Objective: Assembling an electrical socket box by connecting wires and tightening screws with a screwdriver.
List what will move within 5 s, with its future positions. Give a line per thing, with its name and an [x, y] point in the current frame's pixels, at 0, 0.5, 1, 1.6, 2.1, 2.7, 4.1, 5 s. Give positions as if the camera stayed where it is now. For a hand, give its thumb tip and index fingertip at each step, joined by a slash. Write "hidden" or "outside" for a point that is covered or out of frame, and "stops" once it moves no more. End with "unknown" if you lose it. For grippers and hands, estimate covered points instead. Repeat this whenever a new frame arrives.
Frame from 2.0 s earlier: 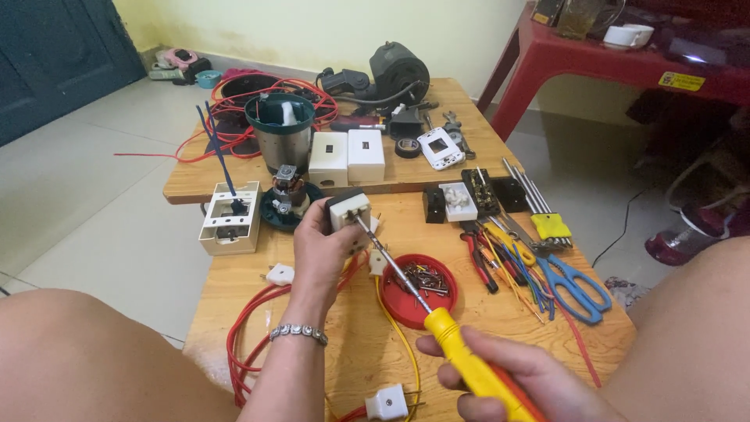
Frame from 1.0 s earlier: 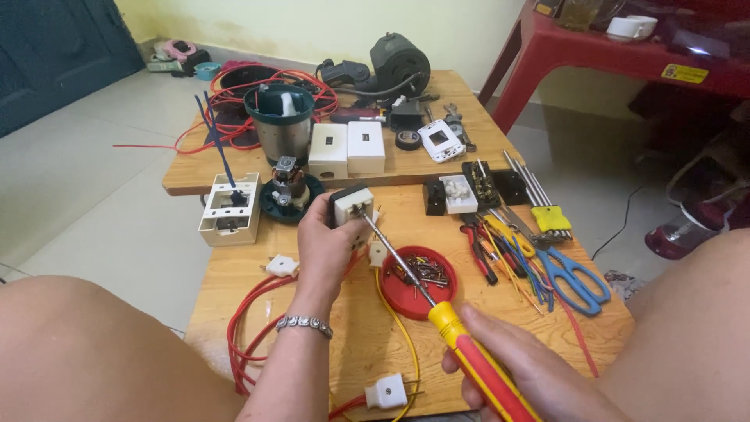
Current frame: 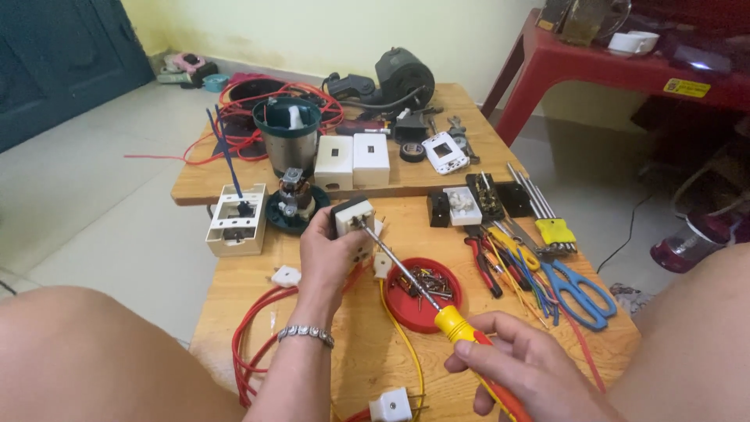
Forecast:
right hand: [465, 347]/[453, 333] [487, 327]/[434, 344] [480, 328]/[454, 333] [469, 324]/[434, 367] [463, 329]/[425, 352] [459, 321]/[419, 350] [450, 313]/[422, 346] [435, 293]/[424, 325]

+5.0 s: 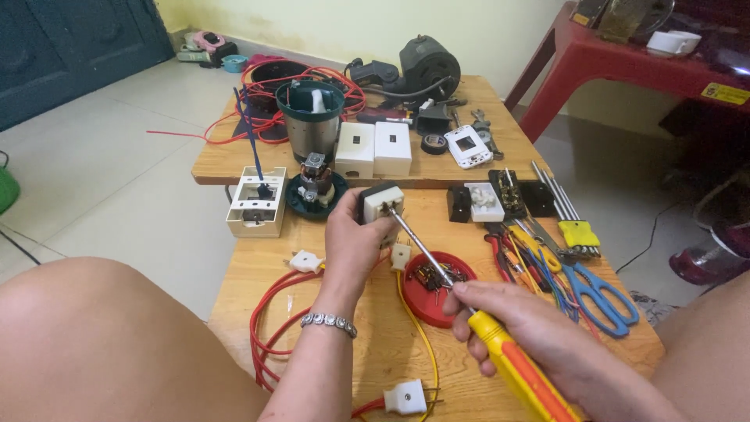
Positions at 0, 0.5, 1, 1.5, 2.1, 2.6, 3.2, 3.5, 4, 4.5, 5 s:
yellow and red screwdriver: [480, 321] [505, 264] [483, 271] [472, 270] stops
white socket box with black base: [382, 207] [353, 216] [367, 230] [384, 241] [391, 251] [408, 261] [466, 230] [472, 227] [445, 231] [371, 253] [315, 232]
yellow cord with white plug: [306, 261] [306, 261] [306, 261] [306, 261] [306, 261] [306, 261] [306, 261] [309, 265] [346, 217] [275, 207] [265, 202]
left hand: [392, 223]/[383, 198] [363, 202]/[334, 194] [362, 188]/[342, 202] [386, 200]/[366, 204] [375, 211]/[380, 213] [386, 220]/[389, 221] [398, 279]/[378, 246] [374, 275]/[374, 266] [326, 223]/[337, 201] [318, 238]/[321, 225] [279, 223]/[280, 206]
right hand: [460, 286]/[446, 317] [490, 266]/[487, 264] [474, 263]/[475, 265] [443, 250]/[440, 241] [388, 286]/[389, 261] [406, 281]/[391, 267] [478, 229]/[452, 235] [481, 229]/[454, 235] [461, 237]/[436, 247] [385, 263]/[380, 267] [328, 235]/[336, 241]

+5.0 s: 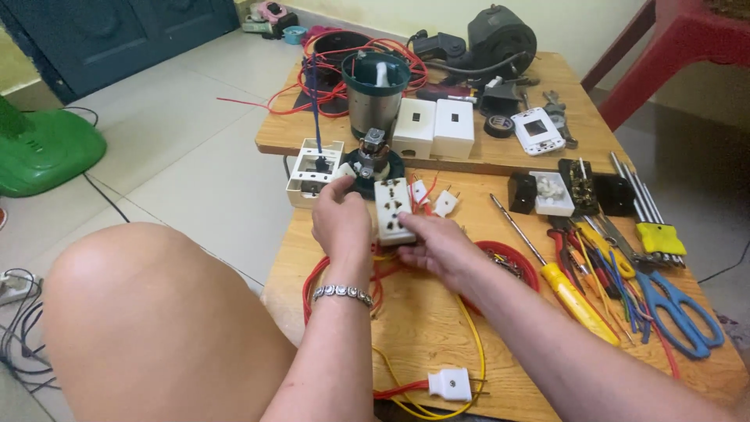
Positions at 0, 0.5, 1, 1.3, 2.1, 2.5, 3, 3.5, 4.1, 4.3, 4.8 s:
white socket box with black base: [394, 211] [415, 212] [468, 220] stops
yellow cord with white plug: [343, 175] [353, 183] [365, 191] [388, 201] stops
yellow cord with cream plug: [478, 340] [478, 340] [478, 340] [478, 340] [470, 253] [474, 227] [433, 164] [407, 190] [396, 206] stops
left hand: [351, 197]/[352, 180] [374, 194]/[370, 181] [394, 211]/[393, 201] [396, 230]/[392, 229] [390, 269]/[371, 271] [484, 260]/[466, 278] [411, 190]/[417, 189] [379, 233]/[368, 207] [521, 251]/[516, 242] [527, 278]/[521, 268] [506, 281]/[508, 275]
right hand: [399, 214]/[403, 220] [435, 235]/[439, 219] [518, 263]/[511, 251] [535, 261]/[530, 249] [493, 357]/[498, 355] [482, 291]/[488, 287] [504, 262]/[494, 269] [546, 269]/[538, 268] [525, 277]/[520, 262] [525, 276]/[516, 267] [530, 268]/[520, 270]

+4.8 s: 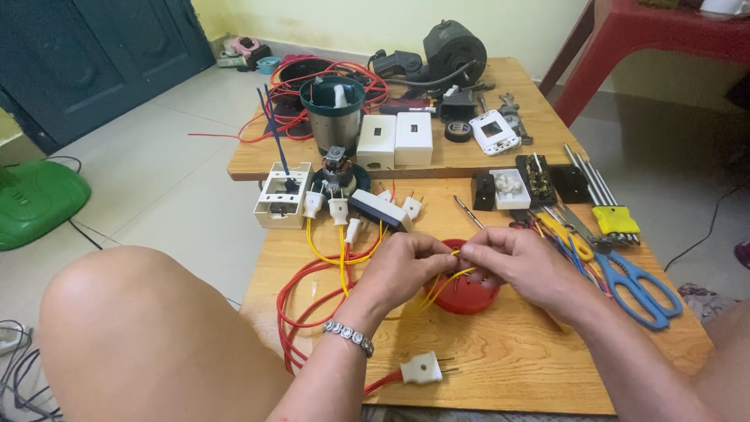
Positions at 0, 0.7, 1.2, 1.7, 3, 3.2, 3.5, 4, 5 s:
black switch base with brass contacts: [536, 179] [536, 179] [536, 179] [536, 179] [536, 179] [536, 179] [536, 179] [577, 149] [532, 242]
left hand: [448, 267]/[451, 262] [443, 280]/[446, 276] [453, 262]/[456, 267] [453, 266]/[458, 267] [449, 268]/[451, 274] [446, 248]/[443, 252] [435, 234]/[439, 245] [461, 239]/[462, 241] [418, 253]/[421, 255]
right hand: [469, 253]/[464, 256] [474, 275]/[474, 288] [471, 263]/[471, 263] [474, 260]/[471, 273] [469, 258]/[465, 274] [499, 241]/[496, 247] [582, 202]/[583, 204] [595, 175]/[616, 172] [558, 261]/[555, 247]

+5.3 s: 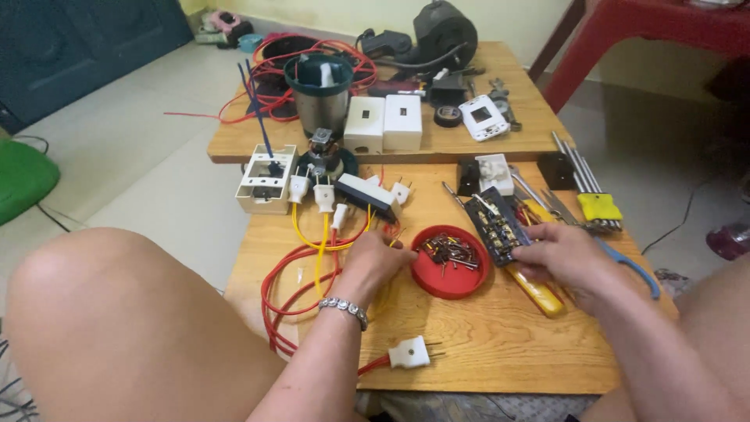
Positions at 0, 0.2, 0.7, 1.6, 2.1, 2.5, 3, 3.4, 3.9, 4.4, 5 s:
red dish of screws: [449, 261] [449, 261] [449, 261] [440, 218] [438, 210] [435, 201] stops
black switch base with brass contacts: [497, 226] [499, 234] [461, 247] [457, 269] [441, 246] [451, 256] [459, 276] stops
left hand: [411, 259]/[401, 257] [410, 266]/[398, 264] [398, 264]/[377, 256] [413, 228]/[412, 232] [404, 218]/[401, 211] [409, 217]/[410, 211] [433, 231]/[430, 227] [440, 247]/[441, 247] [449, 247]/[450, 240] stops
right hand: [522, 253]/[518, 241] [514, 263]/[522, 244] [482, 261]/[473, 253] [495, 294]/[485, 285] [462, 272]/[456, 243] [472, 278]/[466, 251] [474, 233]/[473, 213] [464, 244]/[463, 247] [469, 232]/[465, 244] [456, 238]/[457, 248] [459, 239]/[462, 251]

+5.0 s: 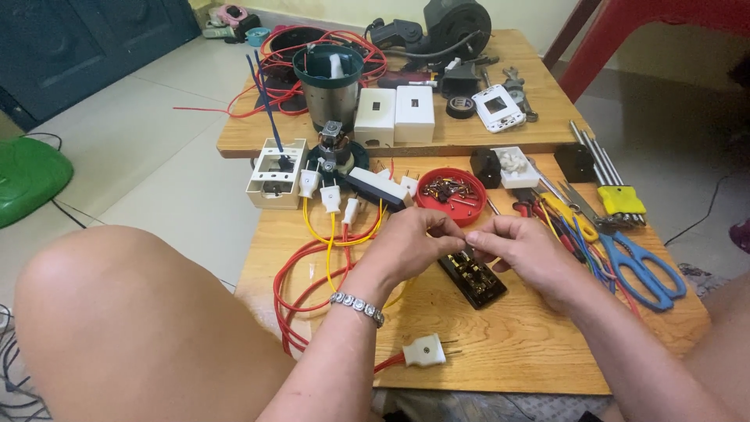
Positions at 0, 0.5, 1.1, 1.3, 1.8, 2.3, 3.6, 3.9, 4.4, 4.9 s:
yellow and red screwdriver: [495, 209] [495, 209] hidden hidden hidden hidden hidden hidden [519, 244] [528, 214]
black switch base with brass contacts: [472, 277] [472, 277] [472, 277] [472, 277] [472, 277] [472, 277] [475, 237] [472, 208] [389, 188] [364, 182]
left hand: [460, 248]/[459, 243] [458, 245]/[459, 241] [460, 241]/[463, 237] [458, 238]/[459, 236] [456, 244]/[452, 242] [468, 262]/[458, 262] [431, 227]/[428, 200] [478, 221]/[450, 213] [394, 192]/[388, 184] [368, 175]/[363, 177]
right hand: [469, 237]/[472, 249] [471, 232]/[471, 241] [478, 229]/[475, 235] [476, 227]/[472, 231] [476, 217]/[466, 206] [459, 234]/[456, 229] [464, 263]/[493, 240] [464, 228]/[494, 209] [520, 278]/[549, 255] [518, 226]/[536, 233]

